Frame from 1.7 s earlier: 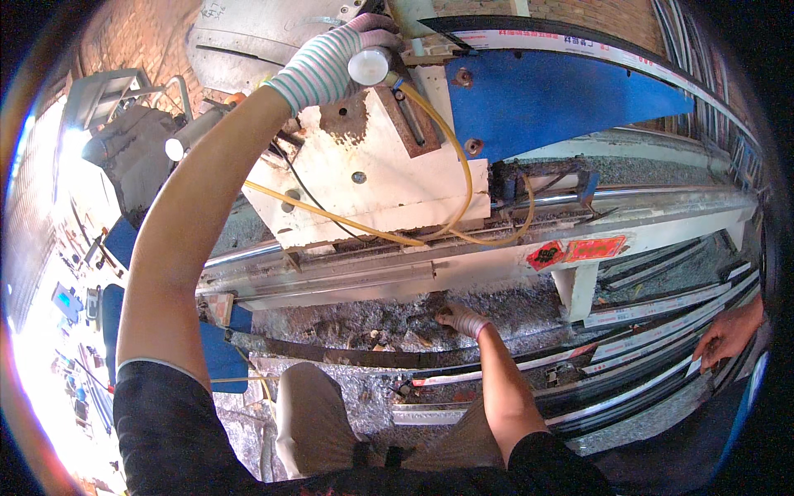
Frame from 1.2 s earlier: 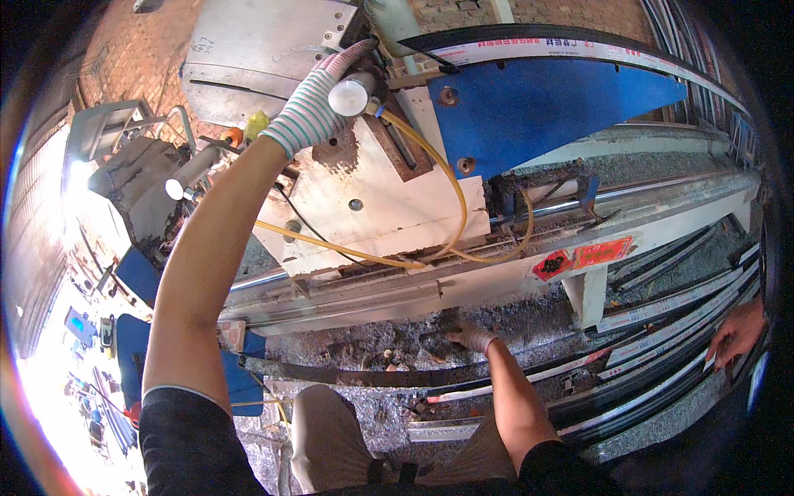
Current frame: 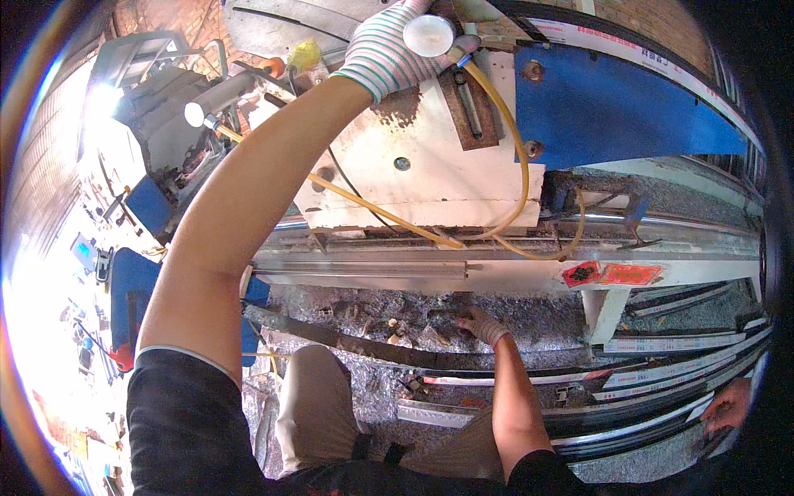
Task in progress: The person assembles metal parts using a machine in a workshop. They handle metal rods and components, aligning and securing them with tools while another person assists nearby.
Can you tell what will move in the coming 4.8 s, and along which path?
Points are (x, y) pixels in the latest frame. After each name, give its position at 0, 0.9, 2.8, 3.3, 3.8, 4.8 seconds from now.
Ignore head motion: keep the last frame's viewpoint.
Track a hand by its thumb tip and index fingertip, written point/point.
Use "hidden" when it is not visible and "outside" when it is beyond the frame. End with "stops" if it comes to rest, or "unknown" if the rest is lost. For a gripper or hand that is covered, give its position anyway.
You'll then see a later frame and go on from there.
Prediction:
silver pneumatic clamp cylinder on slotted bracket: (433, 37) (376, 4) (404, 43) (407, 34) (401, 19) (400, 11)
steel bolt with washers: (447, 321) (441, 318) (669, 422) hidden (721, 434) (420, 152)
left hand: (456, 42)/(449, 28) outside outside outside outside (398, 8)/outside
right hand: (454, 324)/(463, 311) (444, 320)/(453, 311) (599, 490)/(659, 424) (609, 452)/(669, 377) (576, 444)/(633, 376) (404, 174)/(417, 147)

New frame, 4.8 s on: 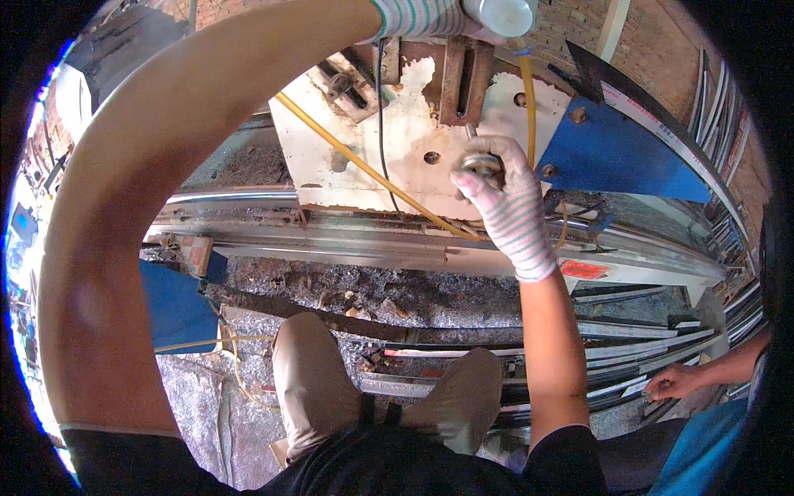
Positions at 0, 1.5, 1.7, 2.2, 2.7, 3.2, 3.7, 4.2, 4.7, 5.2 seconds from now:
silver pneumatic clamp cylinder on slotted bracket: (493, 15) (495, 30) (492, 28) (495, 29) (498, 25) (500, 27) (503, 26) (505, 25) (503, 23) (474, 31)
steel bolt with washers: (479, 162) (465, 112) (463, 111) (464, 109) (462, 111) (463, 107) (466, 106) (467, 110) (462, 102) (448, 103)
left hand: (496, 13)/outside outside outside outside outside (486, 31)/outside (485, 21)/outside (492, 40)/outside (487, 29)/outside (517, 35)/(493, 1)
right hand: (456, 178)/(468, 152) (437, 118)/(465, 119) (441, 116)/(470, 114) (456, 126)/(462, 104) (451, 122)/(464, 105) (447, 120)/(458, 101) (446, 113)/(459, 100) (441, 113)/(461, 100) (441, 111)/(457, 94) (429, 114)/(453, 96)

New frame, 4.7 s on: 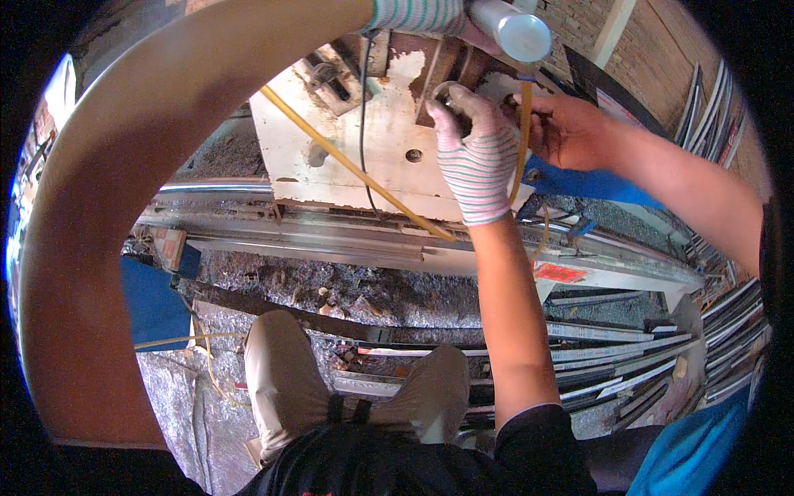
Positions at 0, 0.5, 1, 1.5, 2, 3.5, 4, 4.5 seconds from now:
silver pneumatic clamp cylinder on slotted bracket: (500, 22) (470, 28) (454, 15) (442, 8) outside (478, 27) (477, 24) (475, 47)
left hand: (483, 27)/outside (515, 35)/outside (481, 39)/(470, 4) (479, 38)/(484, 3) (448, 41)/(444, 8) (466, 29)/(460, 5) (473, 52)/(468, 14) (470, 40)/(474, 24)
right hand: (427, 108)/(445, 90) (414, 110)/(441, 93) (413, 107)/(439, 92) (405, 107)/(432, 92) (396, 136)/(430, 108) (494, 0)/(483, 7) (489, 13)/(483, 15) (480, 10)/(469, 27)

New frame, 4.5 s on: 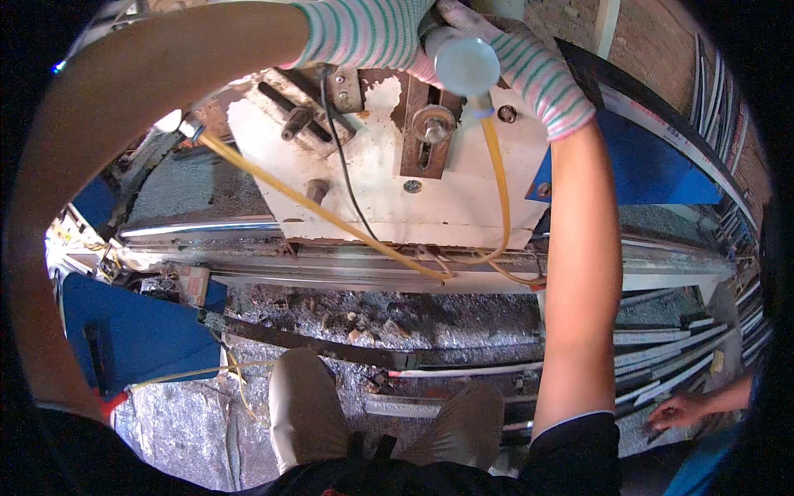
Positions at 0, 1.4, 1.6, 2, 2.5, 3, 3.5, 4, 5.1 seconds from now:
silver pneumatic clamp cylinder on slotted bracket: (457, 58) (432, 138) (438, 133) (455, 119) (448, 127) (442, 126) (463, 126) (451, 125) (462, 117)
left hand: (448, 52)/(451, 33) (409, 141)/(422, 102) (411, 141)/(430, 101) (437, 120)/(473, 102) (424, 144)/(472, 95) (420, 139)/(470, 91) (445, 130)/(484, 100) (437, 121)/(478, 93) (456, 119)/(494, 86)
right hand: (450, 17)/(448, 37) (512, 488)/(518, 484) outside outside (488, 415)/(490, 423) (469, 368)/(470, 383) (480, 441)/(479, 456) (517, 344)/(522, 356) (433, 256)/(428, 227)

